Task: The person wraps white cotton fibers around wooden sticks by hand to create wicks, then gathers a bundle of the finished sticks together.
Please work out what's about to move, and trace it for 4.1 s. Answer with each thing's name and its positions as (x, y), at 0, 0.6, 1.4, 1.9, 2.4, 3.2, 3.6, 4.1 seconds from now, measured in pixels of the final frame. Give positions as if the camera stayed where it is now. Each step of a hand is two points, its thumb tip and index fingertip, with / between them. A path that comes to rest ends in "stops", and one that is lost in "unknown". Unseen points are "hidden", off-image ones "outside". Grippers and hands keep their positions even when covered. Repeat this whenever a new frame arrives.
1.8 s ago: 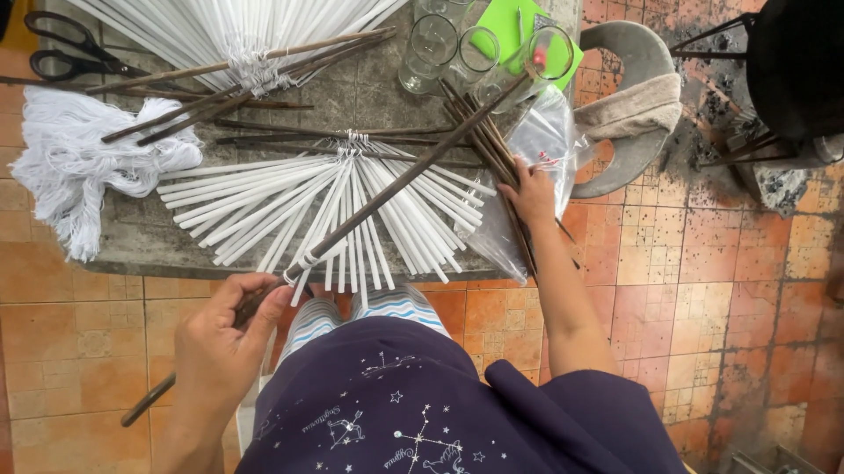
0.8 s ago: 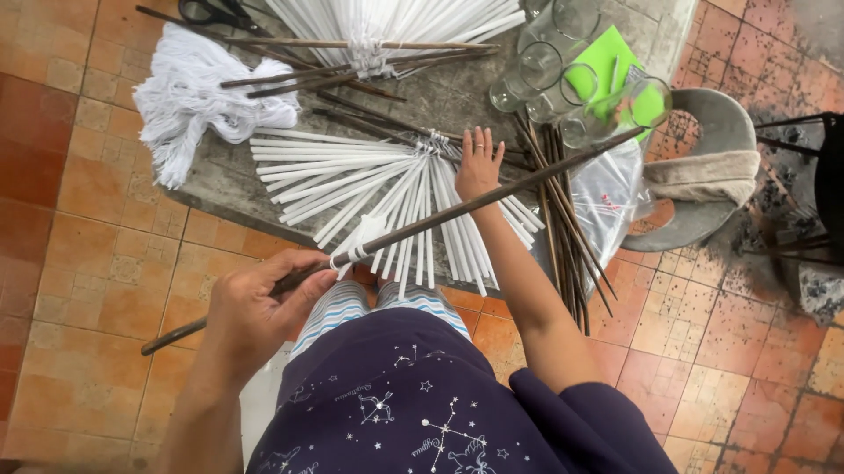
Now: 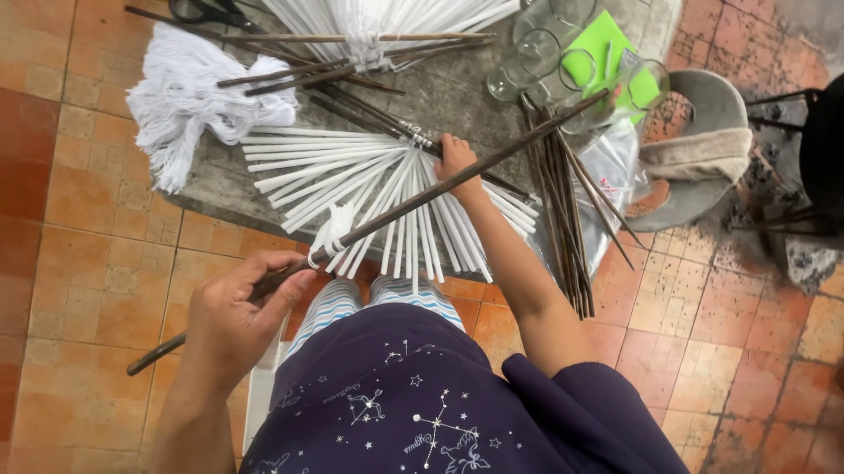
wooden stick with a few white candles: (356, 234) (375, 257) (366, 128) (382, 90) (394, 65) (374, 269) stops
wooden stick with a thick bunch of white candles: (414, 142) (443, 163) (454, 357) (469, 394) (496, 407) (505, 351) (464, 313) (502, 299)
wooden stick with white candles: (415, 130) (448, 155) (449, 347) (464, 382) (493, 391) (526, 308) (515, 273) (552, 267)
left hand: (309, 274)/(305, 266) (324, 293)/(315, 279) (272, 73)/(268, 50) unknown
right hand: (440, 162)/(442, 147) (460, 179)/(471, 174) (500, 351)/(502, 347) (509, 394)/(510, 383) (544, 398)/(541, 395) (573, 301)/(628, 294) (547, 262)/(608, 243) (566, 254)/(640, 234)

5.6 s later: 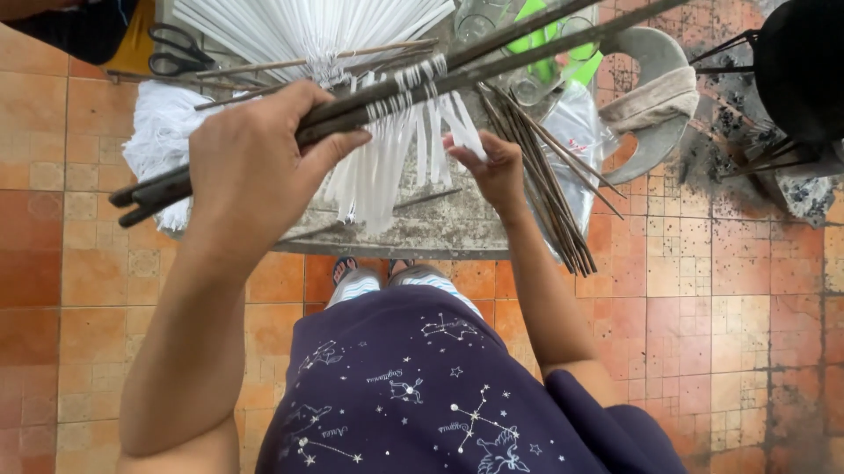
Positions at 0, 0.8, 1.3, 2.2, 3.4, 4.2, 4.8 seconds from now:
wooden stick with a thick bunch of white candles: (400, 103) (440, 125) (438, 131) (381, 87) (394, 116) stops
wooden stick with white candles: (419, 74) (461, 99) (459, 106) (395, 65) (409, 90) stops
left hand: (368, 134)/(334, 126) (400, 148)/(372, 137) (402, 157)/(375, 146) (355, 121)/(332, 116) (370, 146)/(339, 145) stops
right hand: (451, 152)/(448, 145) (431, 173)/(429, 154) (427, 172)/(434, 150) (444, 227)/(429, 205) (438, 226)/(431, 220) (434, 254)/(420, 230) (426, 244)/(420, 236)

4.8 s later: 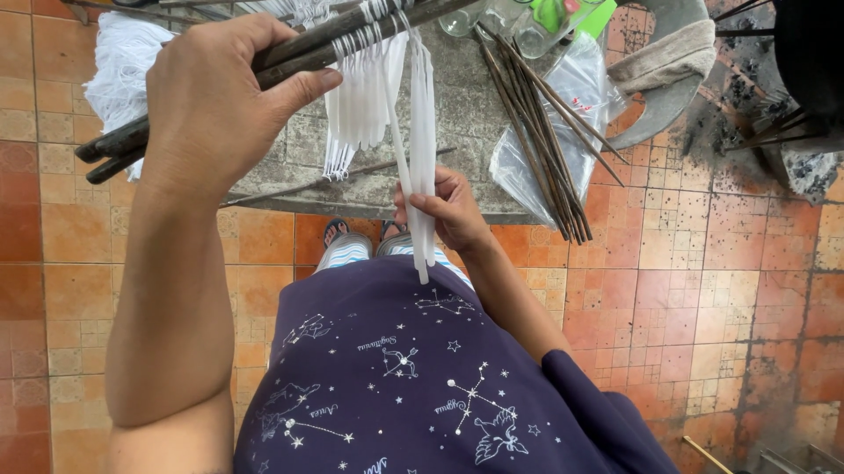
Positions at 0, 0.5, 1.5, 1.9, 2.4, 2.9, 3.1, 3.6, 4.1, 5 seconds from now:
wooden stick with a thick bunch of white candles: (367, 39) (354, 7) (466, 55) (409, 22) (408, 13) (411, 17) (406, 19) (411, 3) outside (429, 112)
wooden stick with white candles: (382, 9) outside (503, 13) hidden hidden hidden hidden hidden hidden (477, 58)
left hand: (339, 75)/(306, 69) (331, 46)/(293, 39) (418, 85)/(385, 65) (408, 10)/outside outside (378, 8)/(290, 20) (377, 13)/(275, 28) (382, 22)/(322, 27) (370, 20)/outside (388, 81)/(382, 80)
right hand: (410, 197)/(403, 189) (416, 223)/(398, 210) (461, 154)/(482, 134) (406, 186)/(405, 155) (438, 199)/(376, 176) (419, 217)/(402, 204) (412, 217)/(396, 211) (411, 195)/(384, 191) (417, 161)/(406, 156) (487, 111)/(501, 128)

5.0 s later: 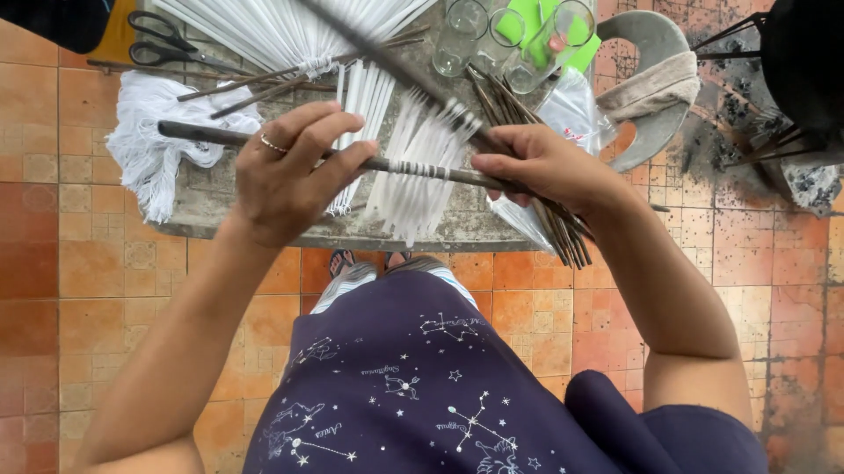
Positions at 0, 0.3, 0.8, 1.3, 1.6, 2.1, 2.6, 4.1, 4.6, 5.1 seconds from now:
wooden stick with a thick bunch of white candles: (415, 169) (424, 182) (342, 187) (317, 185) (318, 175) (311, 171) (305, 157) (385, 142) (292, 137) (300, 87)
wooden stick with white candles: (459, 118) (485, 70) (557, 10) (599, 57) (608, 49) (552, 50) (517, 96) (513, 163) (574, 132) (608, 86)
dark wooden stick: (462, 125) (490, 78) (566, 16) (616, 68) (636, 65) (618, 80) (570, 117) (534, 155) (597, 94) (651, 94)
left hand: (376, 147)/(371, 145) (412, 198)/(409, 179) (329, 193)/(312, 187) (298, 191)/(271, 190) (296, 183)/(270, 182) (301, 176)/(270, 174) (297, 160)/(271, 150) (328, 157)/(311, 190) (259, 155)/(253, 170) (280, 140)/(267, 115)
right hand: (470, 164)/(484, 178) (512, 111)/(505, 111) (594, 30)/(614, 29) (616, 85)/(624, 60) (647, 78)/(660, 68) (650, 87)/(663, 85) (614, 100)/(619, 99) (569, 162)/(576, 169) (610, 157)/(609, 172) (630, 136)/(616, 151)

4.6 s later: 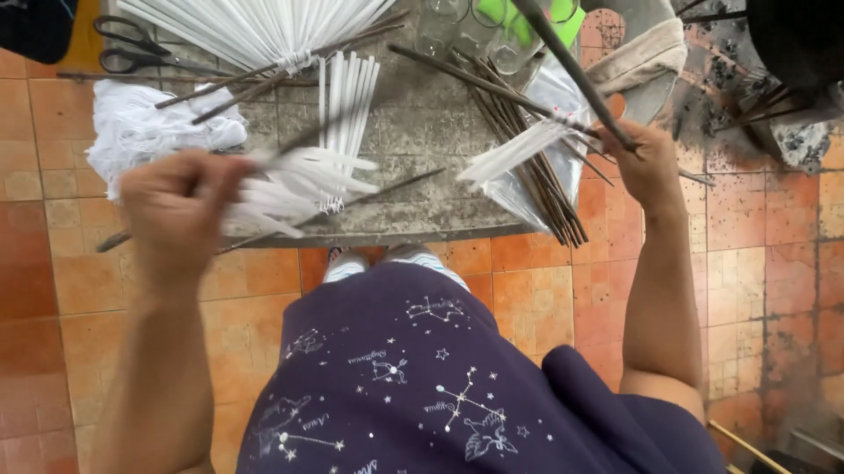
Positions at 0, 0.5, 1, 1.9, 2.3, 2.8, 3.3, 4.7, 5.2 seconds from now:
wooden stick with a thick bunch of white candles: (277, 155) (280, 106) (357, 76) (305, 75) (262, 120) (138, 186) (110, 216) (175, 198) (190, 208)
wooden stick with white candles: (561, 121) (612, 58) (477, 101) (379, 134) (346, 103) (306, 129) (277, 134) (316, 150) (323, 161)
dark wooden stick: (580, 82) (633, 80) (530, 119) (493, 126) (502, 141) stops
left hand: (246, 178)/(241, 192) (265, 161)/(250, 138) (404, 114)/(394, 94) (291, 72)/(321, 122) (211, 61)/(262, 110) (30, 146)/(138, 175) outside/(76, 200) (71, 155)/(163, 190) (92, 161)/(178, 199)
right hand: (598, 144)/(598, 159) (616, 123)/(603, 139) (521, 164)/(512, 164) (479, 169)/(494, 104) (315, 165)/(313, 103) (329, 197)/(316, 192) (308, 170)/(310, 167) (341, 173)/(340, 163) (300, 201)/(303, 184)

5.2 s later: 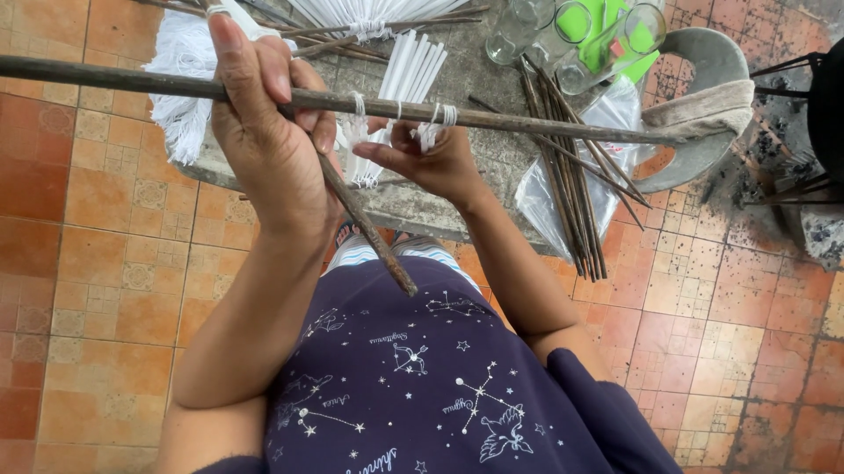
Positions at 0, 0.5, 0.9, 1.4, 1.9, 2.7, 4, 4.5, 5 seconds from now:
wooden stick with a few white candles: (371, 169) (371, 169) (371, 169) (371, 169) (371, 169) (371, 169) (479, 115) (724, 160) (834, 196)
wooden stick with a thick bunch of white candles: (290, 116) (275, 60) (297, 40) (299, 133) (221, 287) (254, 277) (298, 245) (457, 87) (440, 163)
wooden stick with white candles: (409, 112) (396, 129) (506, 41) outside outside (252, 154) (346, 103) stops
left hand: (217, 31)/(276, 104) (243, 42)/(289, 107) (313, 82)/(298, 28) (292, 213)/(285, 147) (225, 358)/(209, 315) (238, 328)/(223, 286) (240, 290)/(265, 227) (417, 109)/(424, 96) (429, 178)/(434, 169)
right hand: (363, 151)/(371, 134) (483, 242)/(493, 194) (565, 210)/(575, 176) (533, 171)/(528, 130) outside (310, 154)/(284, 153) (525, 150)/(523, 152) (722, 214)/(731, 212) (802, 244)/(813, 256)

